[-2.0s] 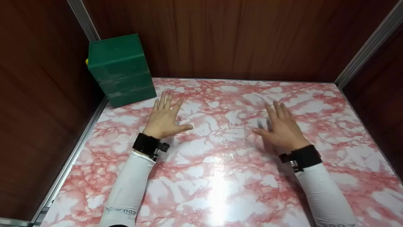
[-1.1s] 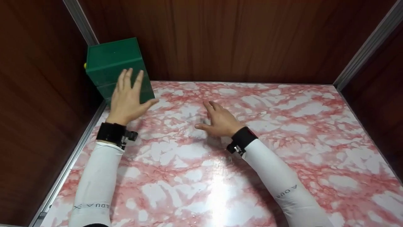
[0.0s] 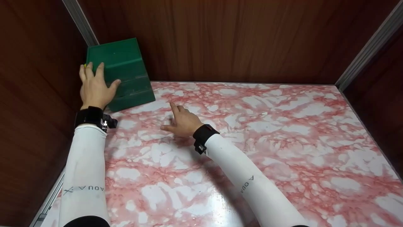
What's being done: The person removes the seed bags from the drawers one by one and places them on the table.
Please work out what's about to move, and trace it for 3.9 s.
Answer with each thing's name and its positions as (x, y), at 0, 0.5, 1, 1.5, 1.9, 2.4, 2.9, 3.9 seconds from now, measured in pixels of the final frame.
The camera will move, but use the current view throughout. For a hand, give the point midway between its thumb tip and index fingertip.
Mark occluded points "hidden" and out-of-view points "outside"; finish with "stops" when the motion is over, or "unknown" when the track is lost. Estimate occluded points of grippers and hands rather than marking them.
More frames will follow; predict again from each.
green plastic drawer cabinet: (122, 73) (123, 74) (131, 76) (133, 78) (133, 78) (132, 78) (133, 82) (150, 82)
green top drawer with yellow knob: hidden hidden hidden hidden hidden hidden (117, 91) (147, 91)
left hand: (114, 69) (113, 70) (125, 72) (124, 67) (103, 61) (101, 65) (104, 71) (126, 76)
right hand: (169, 112) (169, 113) (169, 111) (168, 112) (166, 111) (160, 106) (161, 99) (177, 88)

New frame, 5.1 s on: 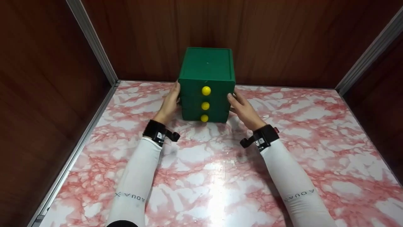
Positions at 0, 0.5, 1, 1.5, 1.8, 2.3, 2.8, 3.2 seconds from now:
green plastic drawer cabinet: (207, 82) (221, 80) (230, 78) (235, 75) stops
green top drawer with yellow knob: (207, 90) (222, 88) (230, 84) (235, 81) (236, 81) stops
left hand: (181, 79) (197, 81) (206, 85) (211, 85) (212, 84) (213, 83) (210, 67) (216, 62)
right hand: (232, 88) (247, 89) (256, 89) (255, 87) (256, 87) (255, 87) (262, 82) (244, 82)

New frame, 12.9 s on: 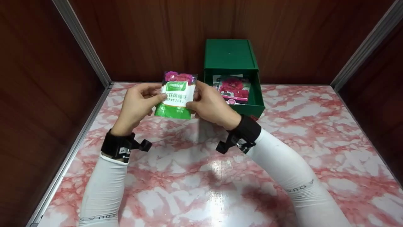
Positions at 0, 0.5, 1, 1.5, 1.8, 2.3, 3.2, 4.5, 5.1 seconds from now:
green and white impatiens seed bag: (176, 95) (170, 104) (169, 115) (178, 123) (183, 124) (187, 122) stops
left hand: (168, 89) (163, 98) (164, 109) (174, 118) (178, 120) (183, 119) (184, 119) (181, 105) (192, 83)
right hand: (190, 94) (183, 100) (185, 109) (192, 119) (197, 119) (201, 123) (202, 124) (197, 130) (203, 129)

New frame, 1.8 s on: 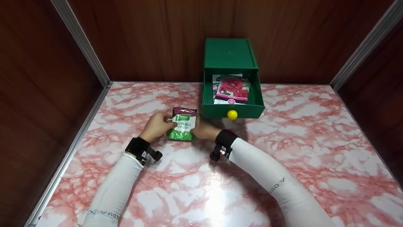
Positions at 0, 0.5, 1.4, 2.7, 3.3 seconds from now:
left hand: (178, 120) (183, 118) (183, 119) (181, 105) (192, 82)
right hand: (196, 119) (201, 123) (202, 124) (197, 129) (203, 129)

